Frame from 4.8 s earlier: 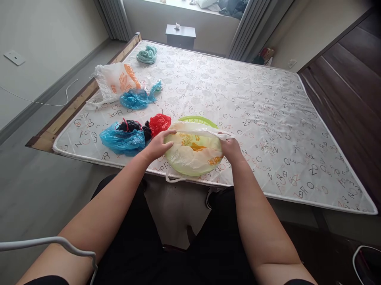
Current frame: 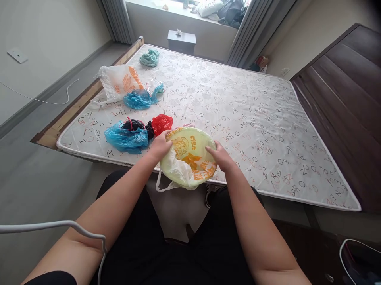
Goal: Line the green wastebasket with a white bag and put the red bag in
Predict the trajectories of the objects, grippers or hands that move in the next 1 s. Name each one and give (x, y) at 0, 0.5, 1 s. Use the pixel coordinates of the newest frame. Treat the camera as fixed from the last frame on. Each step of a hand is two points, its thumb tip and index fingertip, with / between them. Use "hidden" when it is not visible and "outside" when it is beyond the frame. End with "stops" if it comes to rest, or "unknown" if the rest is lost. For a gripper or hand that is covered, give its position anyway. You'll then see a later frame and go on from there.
left hand: (173, 144)/(176, 133) (191, 171)/(190, 169) (173, 158)/(175, 144)
right hand: (206, 146)/(207, 143) (209, 159)/(209, 150) (214, 157)/(220, 145)

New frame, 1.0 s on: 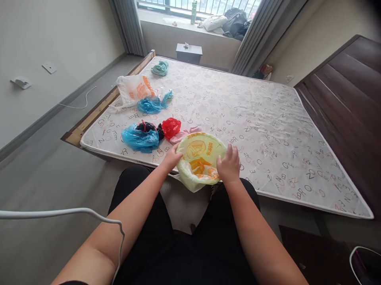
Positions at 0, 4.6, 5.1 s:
green wastebasket: (201, 161) (213, 178) (209, 189)
white plastic bag with orange print: (200, 162) (211, 178) (207, 188)
left hand: (182, 156)/(183, 144) (192, 163)/(199, 157) (192, 166)/(200, 162)

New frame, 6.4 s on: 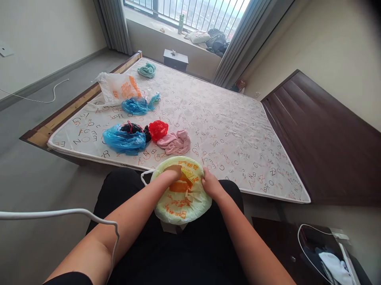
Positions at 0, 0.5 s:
left hand: (185, 177)/(181, 173) (193, 209)/(197, 195)

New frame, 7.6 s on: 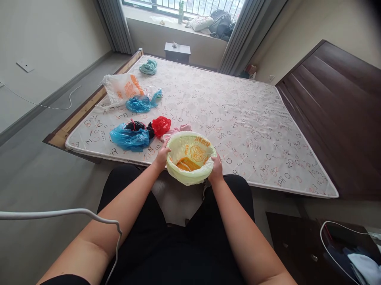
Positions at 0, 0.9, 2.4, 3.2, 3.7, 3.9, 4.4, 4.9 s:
green wastebasket: (190, 159) (188, 152) (188, 152) stops
white plastic bag with orange print: (190, 160) (188, 153) (188, 152) stops
left hand: (171, 150)/(172, 138) (170, 146)/(169, 133) (170, 145)/(169, 132) (170, 145)/(170, 132) (170, 144)/(170, 133) (170, 144)/(170, 133) (171, 144)/(171, 132) (165, 140)/(164, 139)
right hand: (212, 157)/(212, 148) (209, 150)/(207, 142) (209, 149)/(208, 142) (209, 150)/(208, 143) (209, 150)/(207, 144) (209, 149)/(208, 143) (209, 149)/(208, 142) (210, 149)/(210, 141)

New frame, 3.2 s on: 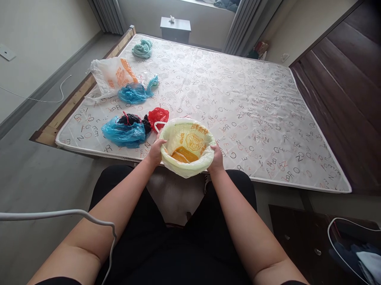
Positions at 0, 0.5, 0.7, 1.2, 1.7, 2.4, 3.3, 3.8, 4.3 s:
green wastebasket: (188, 148) (188, 148) (187, 148) (188, 148) (188, 145) (186, 145) (183, 147) (181, 147) (179, 147)
left hand: (167, 141)/(166, 126) (167, 140)/(166, 127) (167, 140)/(166, 127) (167, 140)/(167, 126) (161, 135)/(160, 134) unknown

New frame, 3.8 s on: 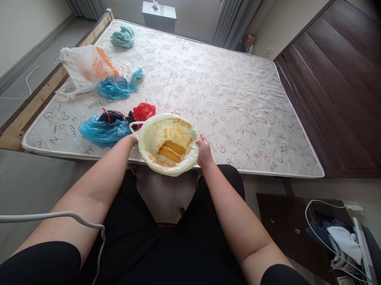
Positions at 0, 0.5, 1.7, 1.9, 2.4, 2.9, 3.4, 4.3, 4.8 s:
red plastic bag: (143, 112) (144, 107) (164, 136) (171, 152) stops

